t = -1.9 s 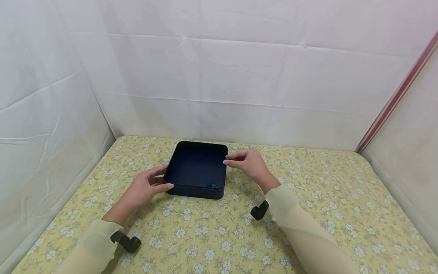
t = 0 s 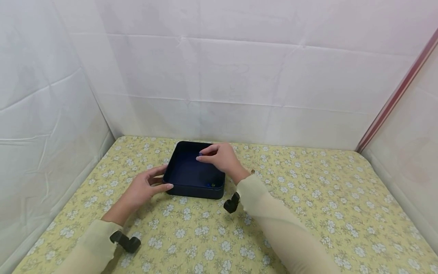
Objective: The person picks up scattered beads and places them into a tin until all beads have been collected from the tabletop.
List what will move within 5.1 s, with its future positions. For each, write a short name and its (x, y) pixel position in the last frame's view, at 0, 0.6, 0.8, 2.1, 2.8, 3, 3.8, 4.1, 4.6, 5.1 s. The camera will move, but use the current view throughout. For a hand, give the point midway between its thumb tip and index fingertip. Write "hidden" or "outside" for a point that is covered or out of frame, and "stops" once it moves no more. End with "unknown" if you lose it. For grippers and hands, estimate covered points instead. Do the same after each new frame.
blue glass bead: (200, 155) (194, 155) (192, 157) (194, 165) hidden hidden hidden hidden hidden hidden
right hand: (195, 156) (190, 156) (189, 158) (190, 166) (190, 165) (190, 163) (200, 158) (214, 157) (233, 160) (241, 165)

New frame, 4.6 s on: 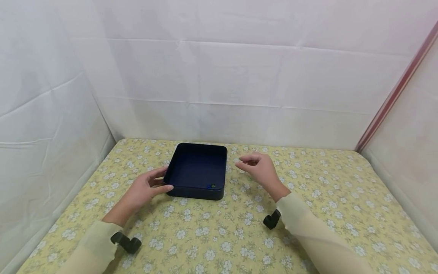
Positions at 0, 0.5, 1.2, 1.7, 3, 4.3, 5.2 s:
amber glass bead: (253, 172) (253, 172) (253, 172) (253, 171) (253, 171) (253, 170) (244, 163)
right hand: (232, 161) (241, 165) (246, 168) (245, 171) (247, 172) (247, 171) (237, 164)

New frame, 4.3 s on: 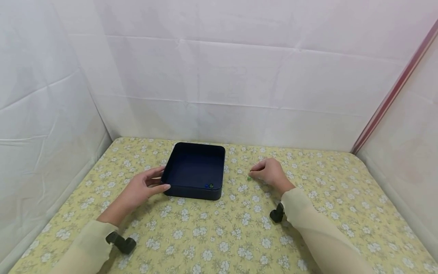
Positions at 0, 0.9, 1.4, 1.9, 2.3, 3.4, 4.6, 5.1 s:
amber glass bead: (250, 170) (241, 163) (233, 159) (221, 158) (213, 156) (195, 155) (189, 160) (191, 164)
right hand: (244, 172) (235, 164) (226, 161) (216, 159) (208, 158) (191, 157) (186, 163) (187, 166)

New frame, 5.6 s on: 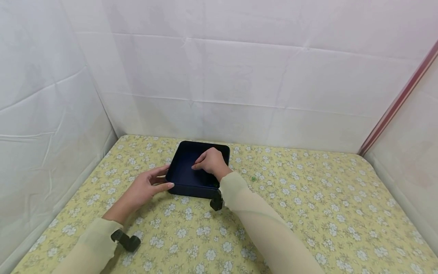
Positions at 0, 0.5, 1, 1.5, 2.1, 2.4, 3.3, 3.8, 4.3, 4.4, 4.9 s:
right hand: (191, 166) (191, 167) (191, 165) (192, 162) (200, 160) (210, 158) (234, 166) (240, 171) (245, 174) stops

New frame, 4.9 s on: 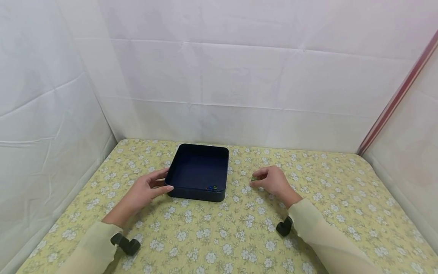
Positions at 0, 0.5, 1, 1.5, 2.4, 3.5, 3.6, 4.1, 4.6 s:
green glass bead: (253, 179) (253, 179) (253, 179) (253, 179) (253, 179) (252, 179) (253, 178) (250, 175) (243, 170)
right hand: (245, 178) (246, 179) (246, 179) (246, 179) (246, 179) (246, 179) (246, 178) (243, 175) (237, 170)

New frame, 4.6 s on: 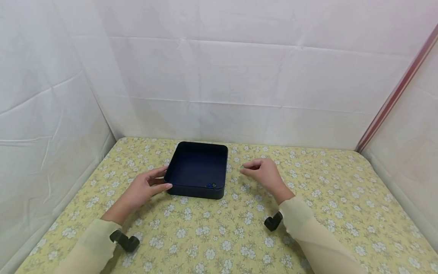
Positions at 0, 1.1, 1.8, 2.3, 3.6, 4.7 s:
green glass bead: (242, 167) (222, 158) (208, 155) (203, 155) (194, 160) hidden
right hand: (236, 167) (216, 159) (204, 157) (198, 157) (190, 161) unknown

